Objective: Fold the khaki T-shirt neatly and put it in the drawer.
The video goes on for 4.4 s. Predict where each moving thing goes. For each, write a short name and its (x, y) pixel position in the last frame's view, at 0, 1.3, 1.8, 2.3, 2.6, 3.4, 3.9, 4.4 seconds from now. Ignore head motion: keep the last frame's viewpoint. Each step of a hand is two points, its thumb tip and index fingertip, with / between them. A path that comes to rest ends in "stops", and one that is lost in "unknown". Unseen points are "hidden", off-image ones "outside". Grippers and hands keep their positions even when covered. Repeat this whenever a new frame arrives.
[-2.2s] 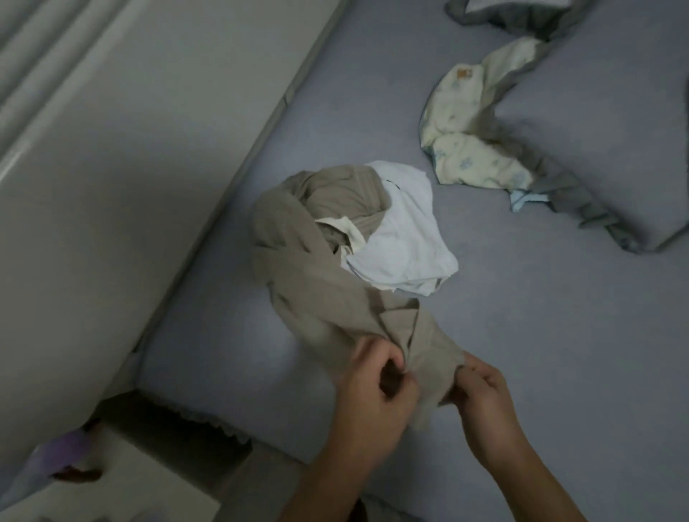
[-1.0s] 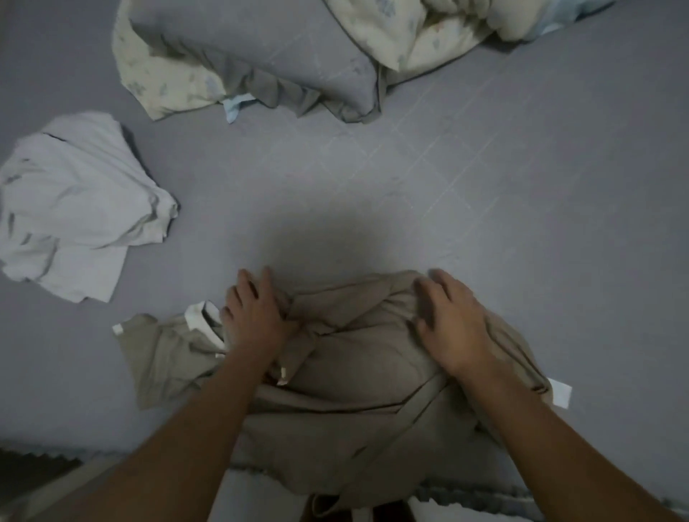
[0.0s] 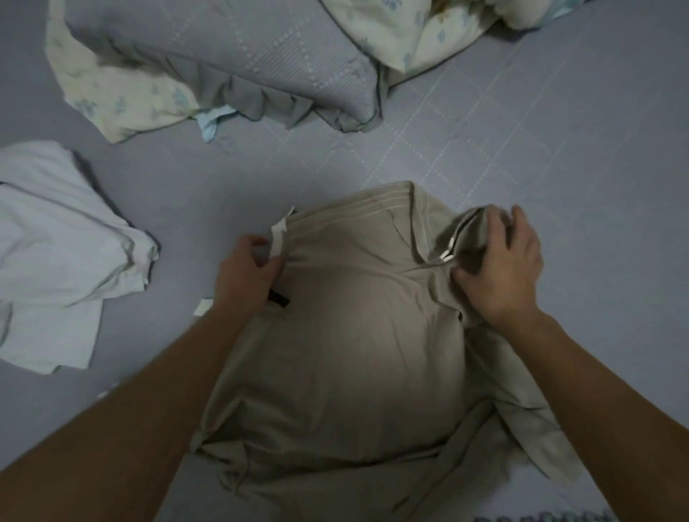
khaki T-shirt: (361, 355) (347, 336) (369, 294) (368, 313) (369, 316) (397, 358) stops
left hand: (280, 258)/(266, 248) (264, 243)/(268, 228) (289, 152)/(283, 138) (218, 319)/(167, 313) (222, 360)/(212, 388) outside outside outside
right hand: (454, 271)/(490, 214) (395, 196)/(388, 178) (464, 158)/(479, 135) (522, 333)/(563, 319) (525, 379)/(561, 368) (571, 491)/(579, 486) (575, 510)/(577, 492) (562, 496)/(580, 470)

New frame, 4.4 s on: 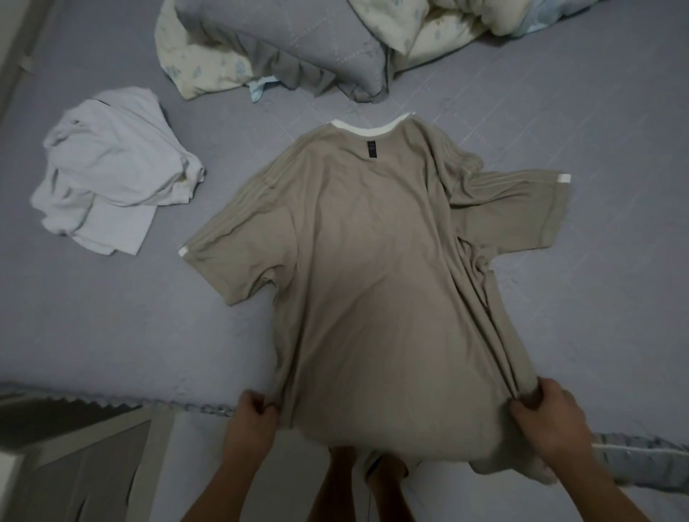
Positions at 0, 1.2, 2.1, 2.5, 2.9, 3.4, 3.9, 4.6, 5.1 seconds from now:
khaki T-shirt: (382, 280) (324, 227) (334, 245) (359, 250) (392, 258) (424, 229) (420, 215) (421, 219) (393, 234)
left hand: (271, 410)/(264, 406) (188, 204)/(188, 206) (274, 247)/(265, 221) (314, 246)/(292, 214) (435, 160)/(436, 138) (464, 100)/(460, 102) (455, 123)/(453, 100) (460, 146)/(453, 121) (434, 249)/(423, 216)
right hand: (511, 406)/(532, 391) (326, 123)/(335, 125) (381, 206)/(396, 180) (534, 209)/(565, 196) (565, 187)/(587, 188) (620, 142)/(614, 155) (563, 188)/(548, 202) (587, 189)/(573, 191) (507, 249)/(504, 255)

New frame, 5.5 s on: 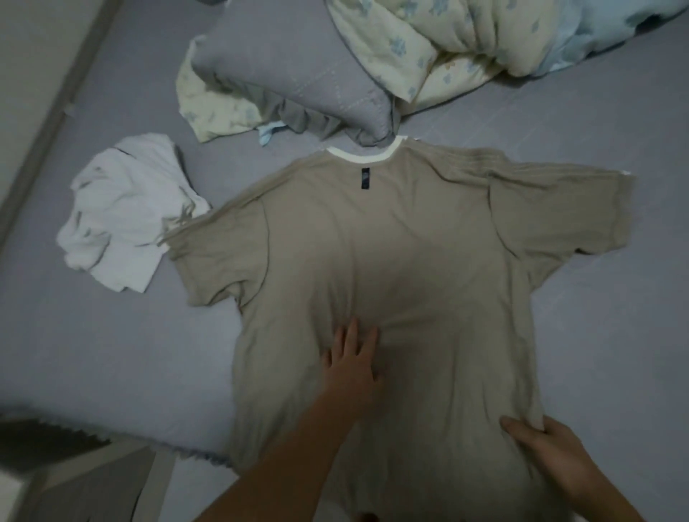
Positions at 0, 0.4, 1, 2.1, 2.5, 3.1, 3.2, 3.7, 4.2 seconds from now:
khaki T-shirt: (382, 312) (378, 327) (384, 344) (385, 322) (383, 336) (369, 309) (368, 304) (344, 298) (292, 288)
left hand: (380, 374)/(374, 322) (368, 472)/(369, 411) (346, 488)/(343, 435) (256, 488)/(249, 491) (237, 470)/(225, 452) (249, 290)/(254, 266) (234, 286)/(227, 261) (187, 251)/(183, 248) (213, 245)/(209, 222)
right hand: (503, 420)/(509, 421) (512, 513)/(527, 514) outside outside outside/(589, 520) (303, 343)/(314, 298) (301, 339)/(313, 293) (289, 331)/(314, 292) (162, 292)/(213, 254)

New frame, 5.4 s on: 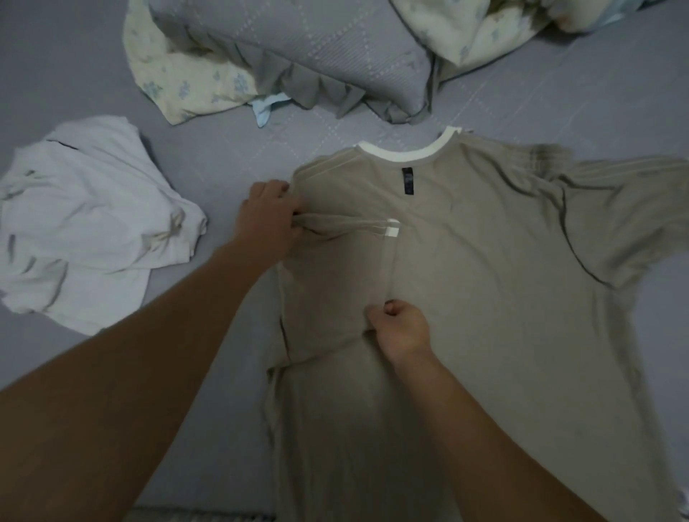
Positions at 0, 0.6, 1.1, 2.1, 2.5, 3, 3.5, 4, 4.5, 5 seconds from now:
khaki T-shirt: (452, 334) (468, 324) (470, 323) (467, 328) (473, 334) (469, 335) (468, 340) (454, 340) (450, 352) (446, 375)
left hand: (295, 227)/(292, 212) (356, 185)/(343, 192) (330, 196)/(313, 190) (425, 276)/(413, 231) (453, 300)/(453, 264) (414, 275)/(416, 253) (419, 277)/(414, 266) (406, 368)/(408, 316) (317, 486)/(300, 490) outside
right hand: (369, 304)/(377, 322) (425, 267)/(427, 275) (433, 293)/(435, 304) (542, 280)/(538, 275) outside/(685, 248) (500, 294)/(495, 283) (516, 309)/(513, 283) (512, 369)/(510, 316) (623, 468)/(648, 446) outside

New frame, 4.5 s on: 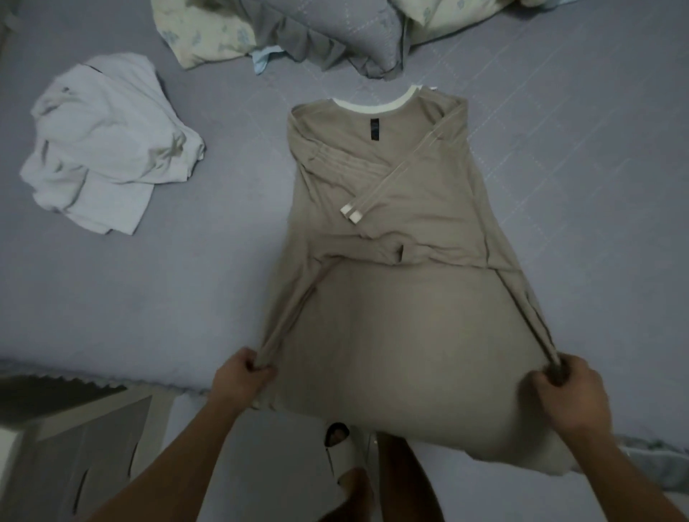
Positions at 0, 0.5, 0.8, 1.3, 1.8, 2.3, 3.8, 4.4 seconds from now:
khaki T-shirt: (398, 274) (385, 281) (384, 267) (379, 272) (381, 279) (381, 286) (388, 171) (379, 176)
left hand: (273, 371)/(259, 372) (287, 450)/(281, 449) (320, 461)/(315, 462) (309, 418)/(295, 411) (317, 443)/(304, 438) (307, 474)/(298, 459) (263, 99)/(274, 100) (286, 140)/(271, 124)
right hand: (533, 378)/(559, 365) (472, 481)/(475, 462) (440, 462)/(451, 446) (441, 437)/(451, 444) (479, 446)/(493, 450) (455, 472)/(462, 468) (504, 87)/(485, 78) (422, 161)/(448, 123)

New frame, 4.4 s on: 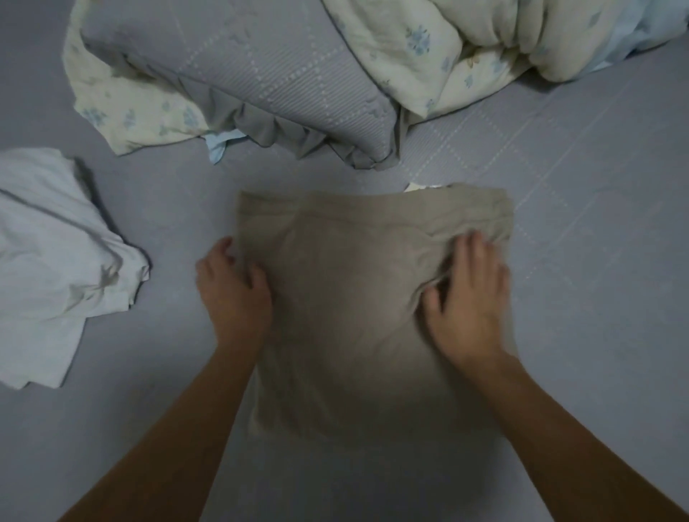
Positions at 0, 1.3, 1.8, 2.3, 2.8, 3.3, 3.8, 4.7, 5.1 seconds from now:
khaki T-shirt: (377, 312) (383, 305) (382, 309) (384, 308) (382, 307) (381, 387) (384, 413) (387, 434) (379, 395)
left hand: (255, 266)/(234, 243) (247, 197)/(250, 182) (289, 241)/(266, 209) (270, 286)/(239, 273) (291, 398)/(290, 392) (248, 483)/(230, 465) outside/(261, 506) (245, 393)/(246, 402) (270, 360)/(255, 361)
right hand: (430, 287)/(460, 240) (511, 195)/(534, 179) (437, 257)/(459, 212) (482, 317)/(514, 293) (494, 391)/(494, 403) (509, 486)/(530, 482) outside (531, 417)/(529, 425) (499, 372)/(505, 389)

